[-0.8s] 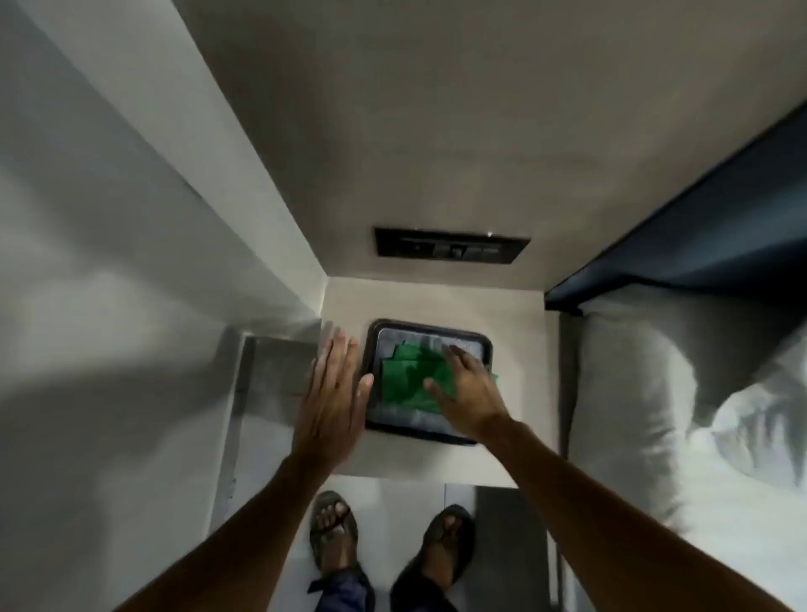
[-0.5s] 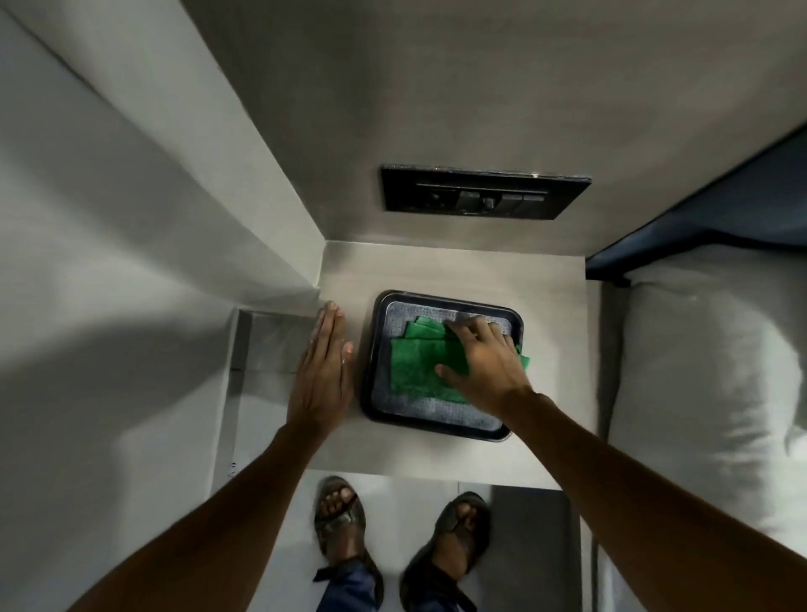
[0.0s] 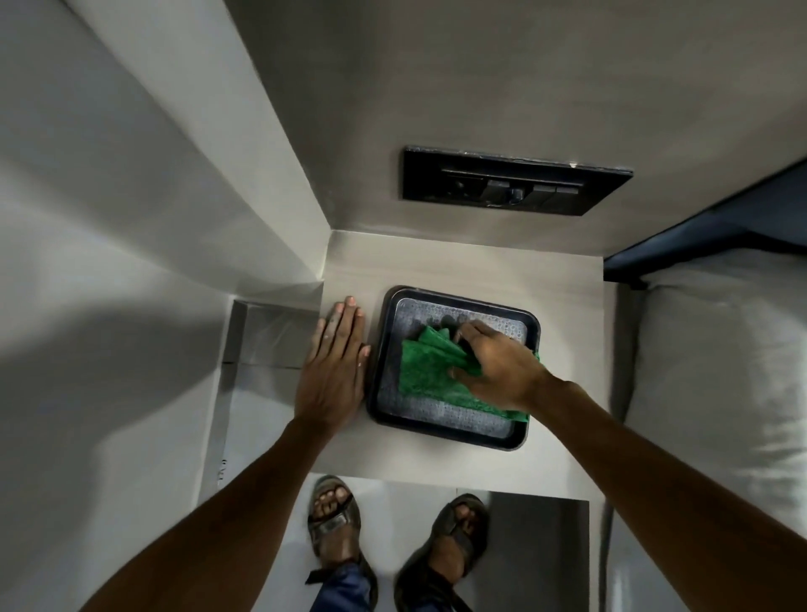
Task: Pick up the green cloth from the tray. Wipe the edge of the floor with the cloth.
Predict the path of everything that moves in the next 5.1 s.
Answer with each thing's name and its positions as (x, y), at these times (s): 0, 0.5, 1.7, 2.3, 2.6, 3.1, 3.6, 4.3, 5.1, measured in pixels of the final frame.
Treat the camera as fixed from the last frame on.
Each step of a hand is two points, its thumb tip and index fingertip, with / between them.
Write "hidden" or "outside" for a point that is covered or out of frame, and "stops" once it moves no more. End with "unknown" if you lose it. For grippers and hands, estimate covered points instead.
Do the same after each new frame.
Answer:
green cloth: (451, 374) (360, 404) (232, 490) (232, 482) (231, 480) (235, 479) (231, 496) (233, 482) (241, 439)
left hand: (360, 345)/(354, 309) (287, 429)/(275, 389) (262, 567)/(227, 560) (264, 571)/(227, 563) (264, 558)/(229, 559) (266, 571)/(227, 562) (268, 560)/(229, 561) (267, 559)/(215, 569) (270, 565)/(210, 573)
right hand: (448, 370)/(455, 345) (366, 413)/(363, 391) (245, 515)/(217, 508) (240, 501)/(221, 492) (217, 529)/(216, 500) (214, 523)/(218, 502) (220, 534)/(214, 515) (227, 520)/(220, 492) (225, 471)/(226, 449)

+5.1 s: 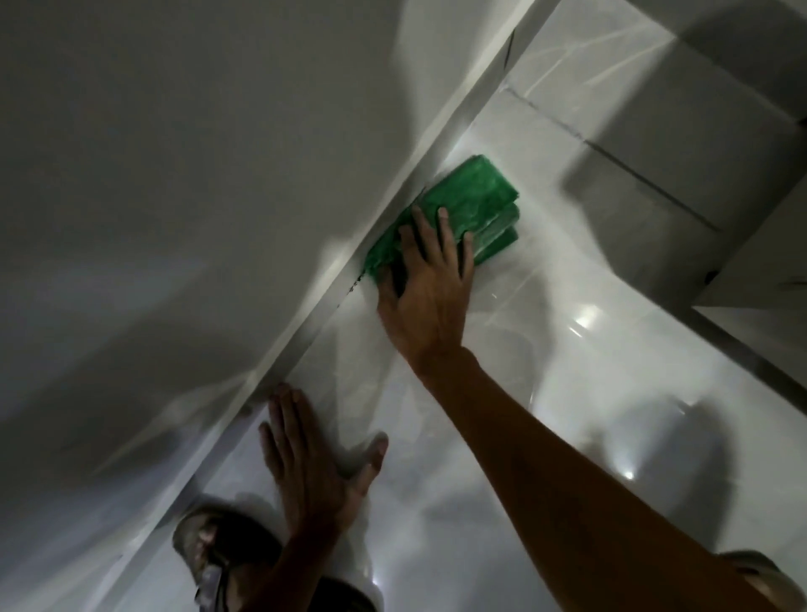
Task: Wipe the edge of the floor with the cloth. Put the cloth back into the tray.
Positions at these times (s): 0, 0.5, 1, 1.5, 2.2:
green cloth: (446, 221) (471, 205) (361, 326) (525, 482) hidden
left hand: (375, 441)/(289, 395) (382, 443)/(290, 396) (381, 476)/(287, 404) outside/(334, 466) unknown
right hand: (395, 257)/(411, 223) (411, 231)/(438, 191) (339, 366)/(328, 350) (563, 487)/(529, 445) unknown

